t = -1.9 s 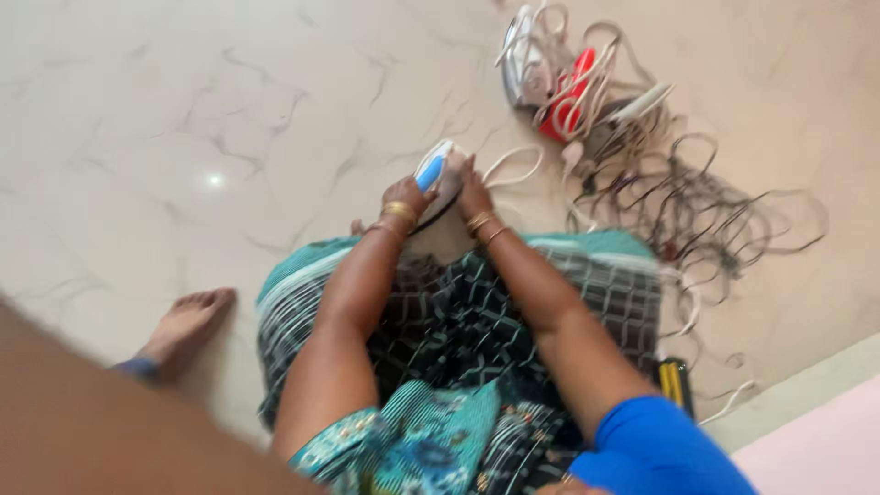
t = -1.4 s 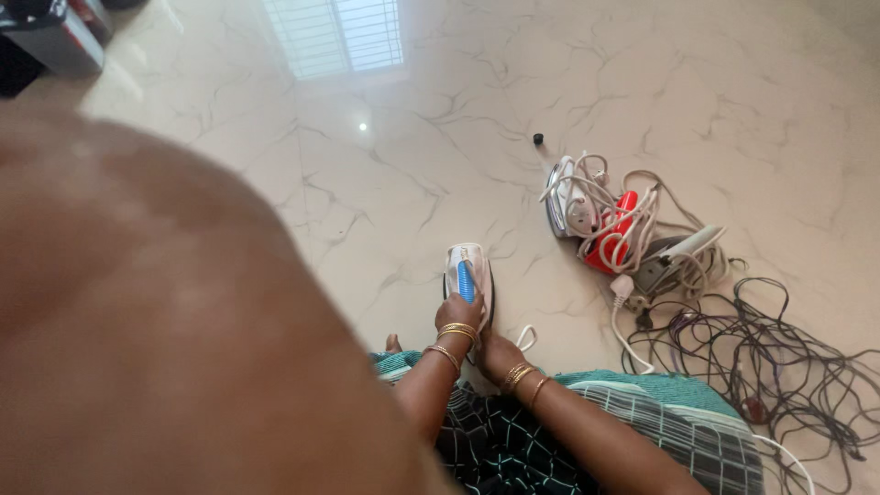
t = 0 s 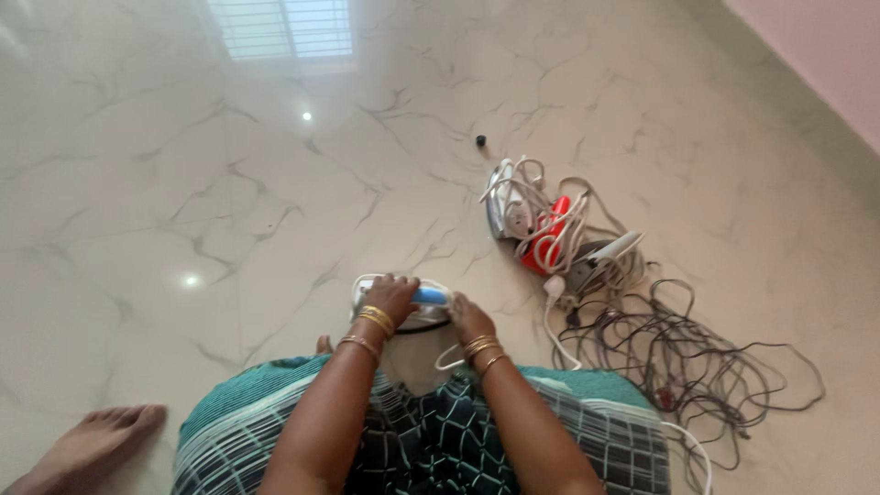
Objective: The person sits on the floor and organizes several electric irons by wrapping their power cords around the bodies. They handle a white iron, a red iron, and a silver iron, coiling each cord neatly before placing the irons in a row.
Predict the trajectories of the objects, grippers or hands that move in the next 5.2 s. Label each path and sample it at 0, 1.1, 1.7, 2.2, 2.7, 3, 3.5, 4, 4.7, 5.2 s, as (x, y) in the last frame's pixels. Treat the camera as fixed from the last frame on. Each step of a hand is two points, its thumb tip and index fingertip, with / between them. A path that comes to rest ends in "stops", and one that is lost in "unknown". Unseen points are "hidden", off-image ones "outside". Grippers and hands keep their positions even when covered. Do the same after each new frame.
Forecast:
white iron with blue handle: (413, 304) (417, 302) (407, 296) (393, 288) (391, 290) (390, 288) (396, 297) (391, 297) (403, 301) (410, 303)
left hand: (417, 311)/(411, 288) (425, 306)/(411, 290) (419, 295)/(398, 290) (403, 283)/(381, 284) (402, 281)/(375, 282) (395, 279)/(365, 285) (397, 276)/(383, 246) (400, 268)/(383, 248) (397, 316)/(367, 278) (409, 310)/(384, 292)
right hand: (444, 313)/(451, 296) (462, 293)/(464, 271) (445, 322)/(471, 287) (448, 319)/(451, 322) (394, 362)/(423, 323) (389, 344)/(426, 317) (403, 335)/(438, 298) (391, 345)/(428, 294) (429, 317)/(448, 277) (445, 304)/(463, 275)

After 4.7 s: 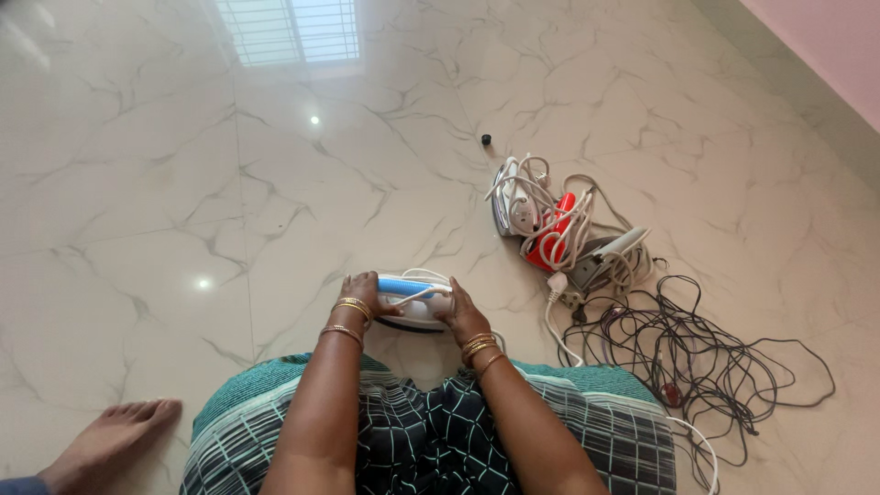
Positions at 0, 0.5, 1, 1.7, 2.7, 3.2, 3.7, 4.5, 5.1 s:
left hand: (403, 315)/(373, 278) (414, 309)/(390, 291) (431, 321)/(399, 313) (430, 307)/(402, 318) (427, 302)/(399, 319) (390, 328)/(390, 274) (402, 313)/(381, 300) (412, 295)/(387, 299) (405, 281)/(398, 259)
right hand: (434, 316)/(453, 276) (451, 304)/(467, 275) (452, 291)/(476, 272) (420, 312)/(427, 295) (414, 336)/(433, 305) (434, 330)/(427, 303) (437, 313)/(439, 284) (414, 307)/(434, 284) (420, 293)/(423, 266)

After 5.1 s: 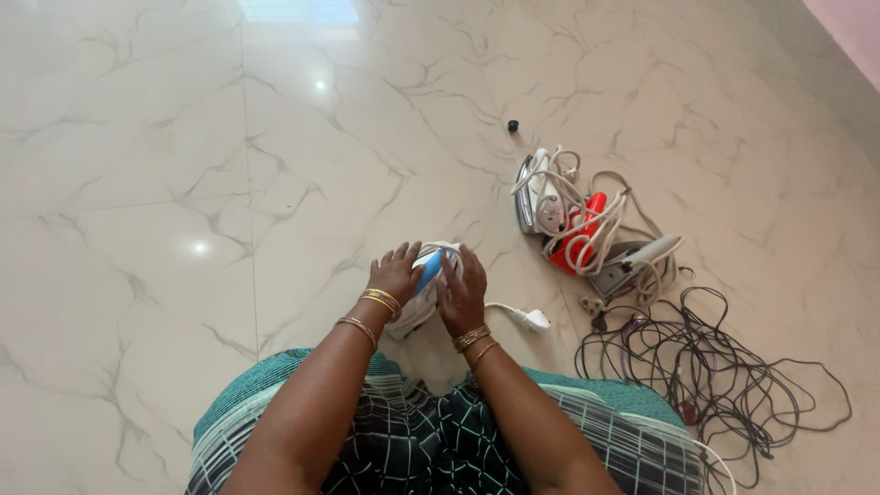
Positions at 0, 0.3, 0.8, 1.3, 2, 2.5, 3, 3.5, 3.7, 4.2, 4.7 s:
left hand: (424, 268)/(417, 244) (422, 266)/(426, 245) (439, 291)/(427, 253) (436, 279)/(419, 253) (434, 273)/(405, 258) (425, 271)/(406, 259) (429, 281)/(412, 261) stops
right hand: (440, 283)/(446, 255) (447, 270)/(453, 239) (451, 260)/(459, 234) (432, 288)/(459, 269) (440, 360)/(438, 324) (446, 343)/(443, 340) (461, 326)/(458, 328) (472, 303)/(459, 301) (482, 295)/(480, 284) (513, 302)/(546, 287) (519, 274)/(538, 258)

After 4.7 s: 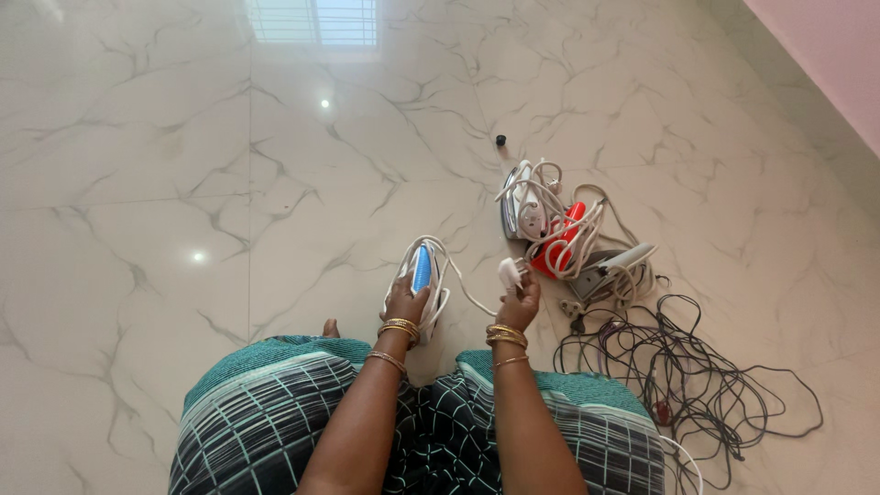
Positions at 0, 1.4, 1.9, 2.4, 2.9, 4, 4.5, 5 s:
white iron with blue handle: (421, 285) (422, 285) (423, 284) (424, 285) (423, 286) (404, 247) (378, 222) (378, 219)
left hand: (428, 290)/(411, 272) (428, 290)/(411, 273) (428, 290)/(412, 272) (427, 291)/(412, 273) (409, 269)/(388, 263) (382, 271)/(361, 258) (396, 277)/(372, 261) (398, 281)/(372, 265)
right hand: (510, 281)/(528, 266) (445, 305)/(443, 296) (437, 300)/(446, 283) (431, 305)/(436, 301) (426, 295)/(457, 279) (408, 263)/(443, 237) (380, 235)/(411, 202) (392, 237)/(427, 213)

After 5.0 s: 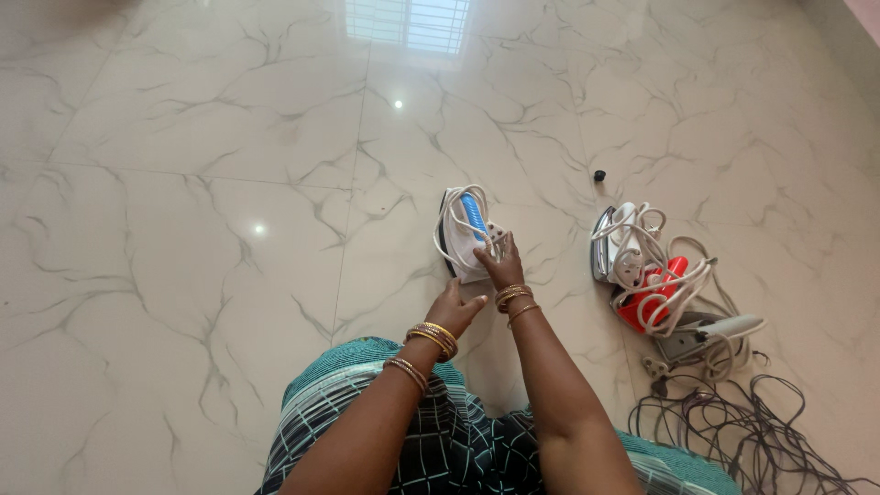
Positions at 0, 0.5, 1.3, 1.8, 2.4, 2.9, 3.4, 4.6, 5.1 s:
white iron with silver base: (619, 246) (619, 246) (619, 246) (619, 246) (619, 246) (619, 246) (619, 246) (574, 269) (522, 324)
left hand: (484, 299)/(456, 278) (483, 301)/(454, 277) (487, 304)/(459, 278) (494, 308)/(465, 281) (491, 304)/(460, 280) (487, 295)/(460, 274) (481, 294)/(455, 276) (474, 301)/(450, 281) (481, 320)/(464, 301)
right hand: (475, 252)/(511, 232) (479, 260)/(506, 233) (504, 258)/(516, 245) (518, 240)/(515, 212) (518, 266)/(519, 266) (495, 281)/(504, 278) (478, 288)/(480, 283) (561, 296)/(570, 279) (513, 385)/(519, 335)

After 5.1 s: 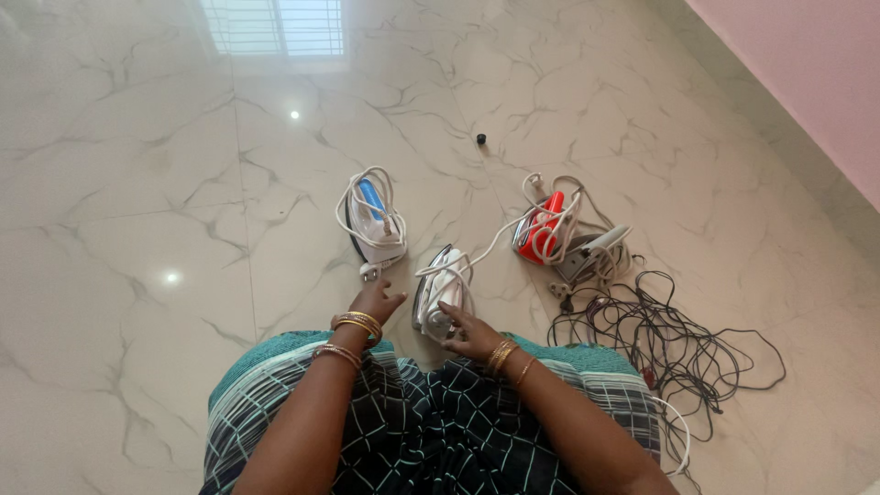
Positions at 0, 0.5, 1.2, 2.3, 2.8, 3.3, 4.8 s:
white iron with silver base: (441, 290) (438, 299) (437, 305) (441, 292) (441, 293) (440, 291) (453, 303)
left hand: (405, 295)/(387, 283) (405, 307)/(389, 296) (420, 306)/(400, 291) (431, 310)/(425, 295) (434, 362)/(430, 331) (428, 315)/(416, 304) (430, 278)/(420, 290)
right hand: (442, 343)/(439, 299) (426, 369)/(432, 367) (424, 372)/(431, 368) (515, 298)/(513, 266) (627, 281)/(670, 271) (627, 277)/(626, 258) (518, 304)/(508, 291)

